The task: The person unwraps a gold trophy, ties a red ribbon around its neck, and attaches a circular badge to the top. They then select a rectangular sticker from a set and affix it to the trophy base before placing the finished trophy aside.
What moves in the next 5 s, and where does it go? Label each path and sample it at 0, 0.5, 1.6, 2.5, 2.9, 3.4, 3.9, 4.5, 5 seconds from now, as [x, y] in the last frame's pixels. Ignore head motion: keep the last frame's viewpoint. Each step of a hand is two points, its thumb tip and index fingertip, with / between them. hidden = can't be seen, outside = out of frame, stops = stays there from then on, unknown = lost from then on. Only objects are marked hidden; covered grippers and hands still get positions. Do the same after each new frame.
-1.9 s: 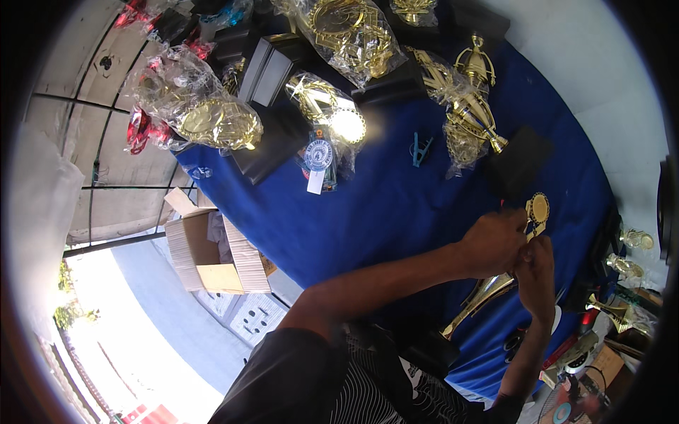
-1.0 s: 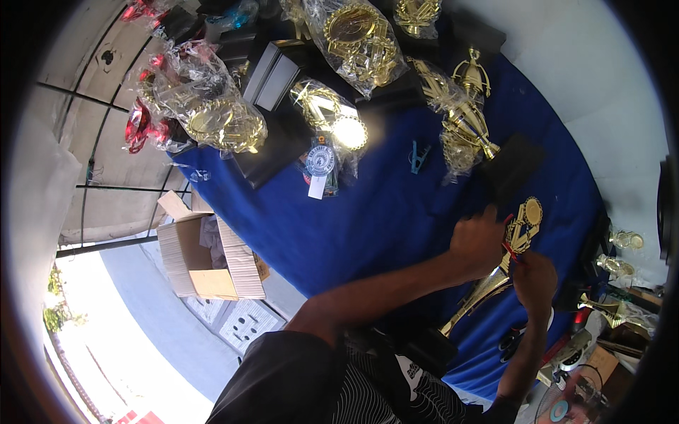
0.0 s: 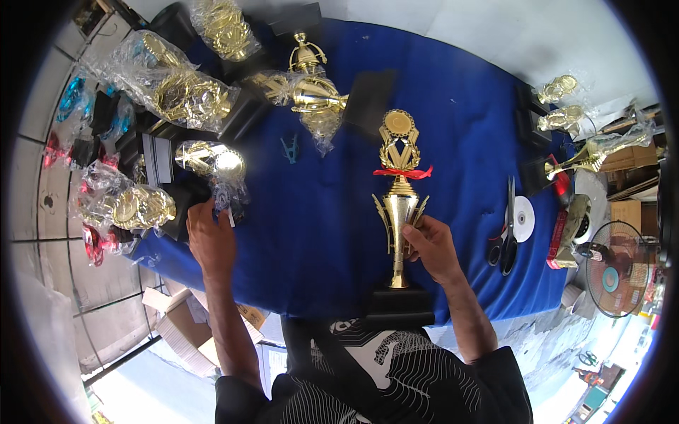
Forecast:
gold trophy with black base: [400, 210] [401, 207] [411, 200] stops
round blue-and-white badge sticker: [224, 198] [223, 197] [387, 219] [412, 219] [418, 221] [425, 221] [424, 217] [430, 221] [428, 226]
white round backing paper: hidden hidden hidden hidden hidden hidden hidden [433, 219] [433, 243]
left hand: [221, 212]/[210, 198] [227, 204]/[214, 191] [381, 236]/[378, 206] [392, 234]/[401, 212] [398, 234]/[404, 213] [399, 232]/[410, 213] [400, 229]/[412, 210] [409, 234]/[416, 212] [405, 240]/[424, 211]
right hand: [404, 226]/[402, 228] [413, 231]/[411, 229] [400, 222]/[402, 200] [418, 227]/[429, 206] [421, 228]/[435, 210] [423, 226]/[439, 207] [423, 225]/[436, 204] [429, 233]/[440, 225] [420, 237]/[437, 240]

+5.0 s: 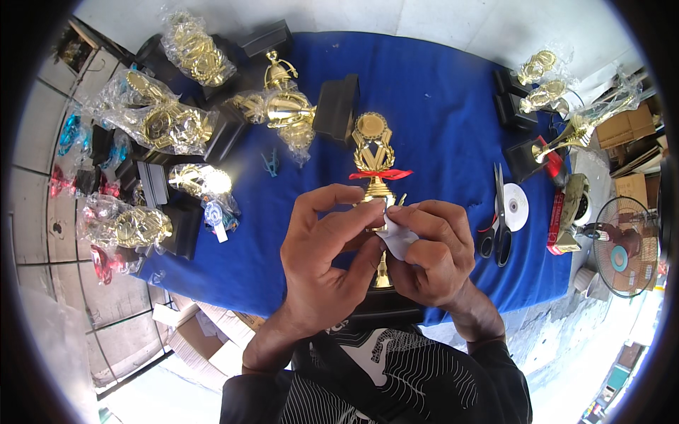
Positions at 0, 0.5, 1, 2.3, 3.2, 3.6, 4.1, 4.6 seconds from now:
gold trophy with black base: [379, 195] [379, 195] [389, 210] [417, 267] [418, 269] [417, 272] [417, 275] [422, 295]
red ribbon: [380, 175] [380, 175] [402, 179] [438, 244] [439, 248] [440, 253] [440, 257] [449, 276]
round blue-and-white badge sticker: [388, 223] [402, 248] [443, 163] [476, 119] [479, 120] [480, 126] [483, 128] [483, 143]
white round backing paper: [399, 240] [407, 264] hidden hidden hidden hidden hidden hidden
left hand: [372, 239]/[381, 208] [387, 254]/[389, 240] [388, 165]/[355, 138] [454, 109]/[447, 62] [454, 99]/[452, 72] [452, 99]/[454, 78] [453, 99]/[458, 81] [469, 149]/[487, 89]
right hand: [389, 235]/[400, 236] [399, 253]/[448, 224] [447, 178]/[459, 164] [490, 145]/[514, 130] [499, 147]/[515, 120] [495, 157]/[514, 127] [497, 157]/[514, 130] [512, 166]/[528, 131]

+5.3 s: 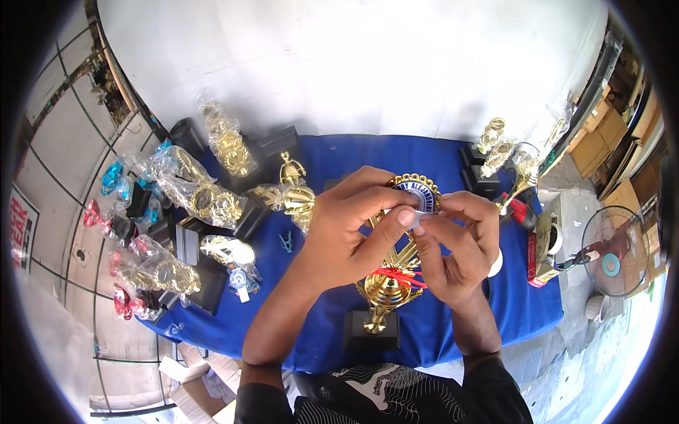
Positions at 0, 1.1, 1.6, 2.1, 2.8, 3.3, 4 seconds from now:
gold trophy with black base: [388, 289] [389, 308] [386, 321] [399, 318] [394, 327] [398, 224] [364, 234]
red ribbon: [397, 276] [398, 298] [388, 313] [402, 323] [381, 349] [387, 225] [390, 215]
round blue-and-white badge sticker: [416, 197] [401, 242] [395, 270] [423, 285] [372, 322] [418, 167] [386, 174]
white round backing paper: [416, 220] [399, 201] [382, 229] [407, 251] [334, 318] hidden hidden
left hand: [411, 211]/[410, 199] [377, 250]/[373, 223] [345, 331]/[380, 209] [385, 261]/[402, 250] [331, 327]/[336, 307] [203, 372]/[201, 371] [235, 342]/[227, 339]
right hand: [418, 227]/[424, 218] [398, 241]/[413, 214] [380, 272]/[398, 240] [414, 281]/[422, 252] [388, 307]/[395, 256] [427, 158]/[433, 133] [247, 281]/[241, 268]

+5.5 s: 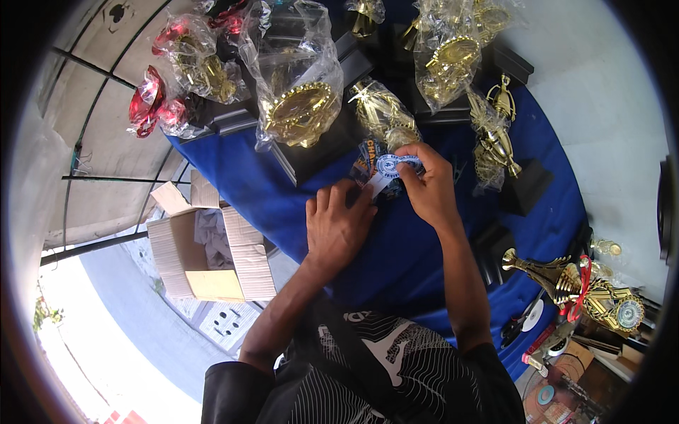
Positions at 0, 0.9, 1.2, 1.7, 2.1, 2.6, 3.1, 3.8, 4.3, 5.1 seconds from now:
stack of round blue-and-white stickers: [395, 165] [397, 216] stops
stack of rectangular award stickers: [377, 182] [383, 173] [376, 174] [379, 173] [406, 186] [413, 248] [411, 257] [407, 256] [406, 262] [407, 261]
left hand: [369, 210]/[367, 187] [362, 207]/[358, 179] [359, 204]/[360, 183] [367, 205]/[364, 173] [368, 209]/[351, 171] [404, 245]/[418, 246] [404, 257]/[417, 254] [407, 262]/[415, 255] [399, 260]/[409, 257] [399, 259]/[407, 255]
right hand: [400, 162]/[398, 154] [392, 187]/[405, 179] [377, 174]/[392, 157] [382, 172]/[392, 153] [407, 190]/[413, 174] [424, 251]/[431, 226] [415, 273]/[422, 250] [420, 274]/[422, 263] [430, 261]/[425, 261] [432, 271]/[441, 244]

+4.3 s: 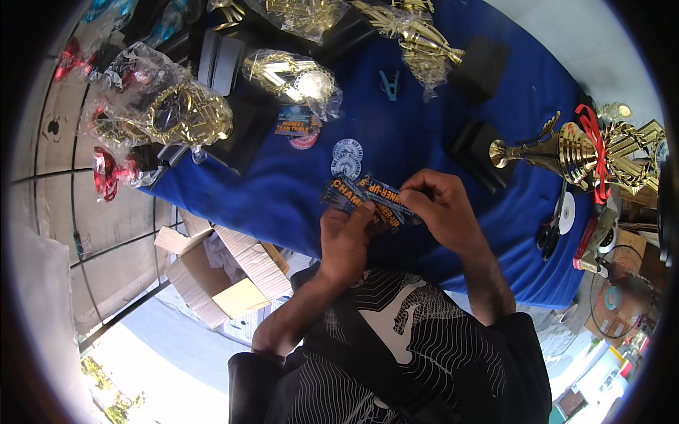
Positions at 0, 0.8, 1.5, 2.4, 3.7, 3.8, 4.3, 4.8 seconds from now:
stack of rectangular award stickers: [367, 201] [368, 200] [356, 192] [356, 192] [360, 189] [360, 187] [357, 190] [354, 190]
left hand: [368, 203]/[379, 195] [370, 202]/[378, 194] [355, 194]/[363, 186] [364, 203]/[373, 193] [364, 203]/[372, 194] [362, 204]/[371, 191] [369, 202]/[375, 195] [363, 205]/[373, 197]
right hand: [405, 191]/[401, 193] [412, 201]/[408, 167] [404, 197]/[402, 182] [379, 192]/[380, 183] [384, 191]/[379, 190] [385, 187]/[382, 187] [382, 189]/[376, 189] [377, 192]/[374, 192]

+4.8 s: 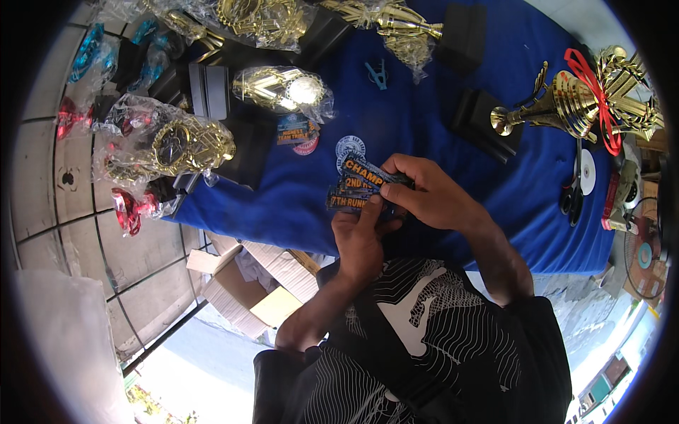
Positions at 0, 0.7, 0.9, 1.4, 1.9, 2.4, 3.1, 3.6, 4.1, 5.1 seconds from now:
left hand: [375, 198]/[384, 189] [380, 195]/[386, 188] [372, 196]/[382, 184] [376, 190]/[379, 183] [367, 198]/[378, 187] [369, 196]/[376, 186] [374, 197]/[377, 187] [375, 197]/[375, 187] [366, 199]/[369, 189] [364, 193]/[358, 188]
right hand: [385, 183]/[383, 184] [387, 183]/[381, 182] [390, 173]/[384, 175] [392, 170]/[384, 172] [394, 169]/[384, 168] [400, 163]/[386, 161] [400, 157]/[388, 154] [403, 154]/[390, 151] [395, 169]/[381, 166] [395, 167]/[386, 168]

